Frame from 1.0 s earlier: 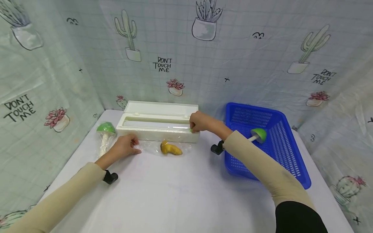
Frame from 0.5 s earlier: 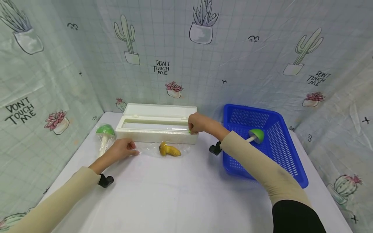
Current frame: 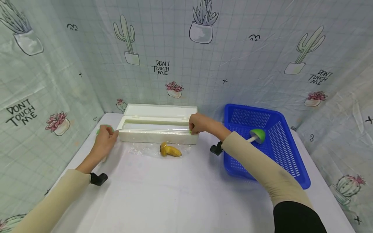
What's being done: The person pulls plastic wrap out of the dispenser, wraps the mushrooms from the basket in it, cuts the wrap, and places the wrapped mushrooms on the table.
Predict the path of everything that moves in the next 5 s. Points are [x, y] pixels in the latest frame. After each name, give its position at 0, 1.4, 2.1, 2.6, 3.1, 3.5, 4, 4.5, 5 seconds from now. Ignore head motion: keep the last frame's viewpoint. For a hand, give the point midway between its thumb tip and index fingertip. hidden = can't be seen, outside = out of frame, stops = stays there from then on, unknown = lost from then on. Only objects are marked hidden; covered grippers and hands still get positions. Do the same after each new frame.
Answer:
clear plastic wrap sheet: [155, 150] [155, 150] [155, 150] [155, 150] [155, 150] [157, 147] [155, 150] [166, 150] [166, 149]
small green slide cutter: [191, 133] hidden [121, 129] stops
left hand: [114, 130] [118, 129] [119, 130] [129, 130] [134, 131] [133, 134] [138, 148] [158, 160] [166, 148]
right hand: [191, 134] [119, 129] [147, 133] [179, 131] [181, 134] [182, 137] [180, 154] [178, 159] [175, 156]

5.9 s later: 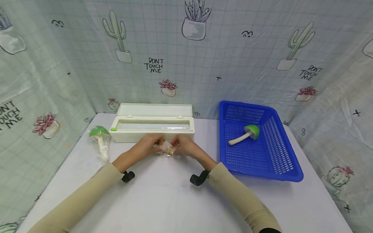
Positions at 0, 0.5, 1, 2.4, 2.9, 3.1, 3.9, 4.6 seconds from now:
yellow toy mushroom: [168, 150] [171, 152] [168, 151] [165, 150] [164, 153] [163, 151] [157, 148] [138, 154]
clear plastic wrap sheet: [166, 149] [169, 150] [166, 150] [164, 151] [162, 153] [162, 152] [157, 148] [138, 154]
left hand: [161, 148] [164, 155] [164, 151] [159, 153] [160, 150] [160, 150] [152, 145] [133, 151]
right hand: [171, 151] [169, 147] [170, 151] [168, 152] [164, 152] [163, 150] [162, 145] [143, 148]

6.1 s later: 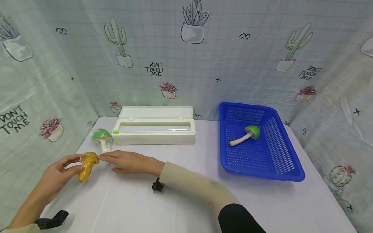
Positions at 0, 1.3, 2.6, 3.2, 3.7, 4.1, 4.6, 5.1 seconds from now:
yellow toy mushroom: [87, 166] [92, 173] stops
clear plastic wrap sheet: [88, 166] [93, 174] stops
left hand: [83, 162] [85, 172] [82, 159] [122, 133] [132, 131] [131, 132] [130, 133] [131, 124]
right hand: [103, 164] [93, 166] [120, 145] [164, 127] [177, 129] [181, 129] [183, 124] [183, 120]

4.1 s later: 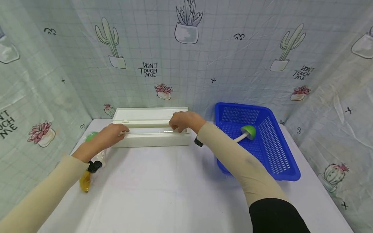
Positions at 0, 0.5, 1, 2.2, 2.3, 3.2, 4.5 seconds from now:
clear plastic wrap sheet: [150, 132] [151, 130] [151, 127] [149, 122] [148, 122] [144, 117] [152, 105]
left hand: [125, 134] [124, 135] [125, 126] [121, 111] [120, 110] [108, 101] [112, 80]
right hand: [177, 131] [178, 125] [178, 121] [177, 119] [177, 118] [175, 108] [186, 77]

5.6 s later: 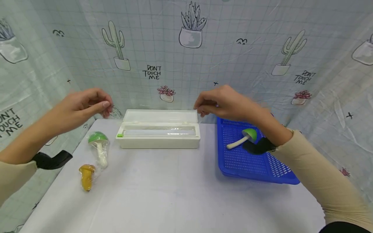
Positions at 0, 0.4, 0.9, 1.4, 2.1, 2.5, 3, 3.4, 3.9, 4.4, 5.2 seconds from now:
clear plastic wrap sheet: [156, 123] [156, 163] [158, 171] [158, 174] [158, 176] [159, 177] [159, 178] stops
left hand: [109, 106] [117, 163] [130, 187] [128, 190] stops
right hand: [197, 111] [191, 179] [187, 202] [187, 203] [190, 203] [191, 205] [192, 204] [196, 188] [213, 157] [227, 145] [240, 125]

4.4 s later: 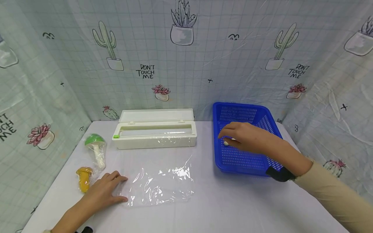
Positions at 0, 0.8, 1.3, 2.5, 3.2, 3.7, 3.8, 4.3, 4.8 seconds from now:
green-capped toy mushroom: [226, 143] [226, 143] [226, 143] [237, 132] [232, 131] [226, 132] stops
right hand: [222, 142] [235, 121] [240, 119] [238, 135] [235, 125] [225, 124] [225, 124] [226, 126] [225, 127]

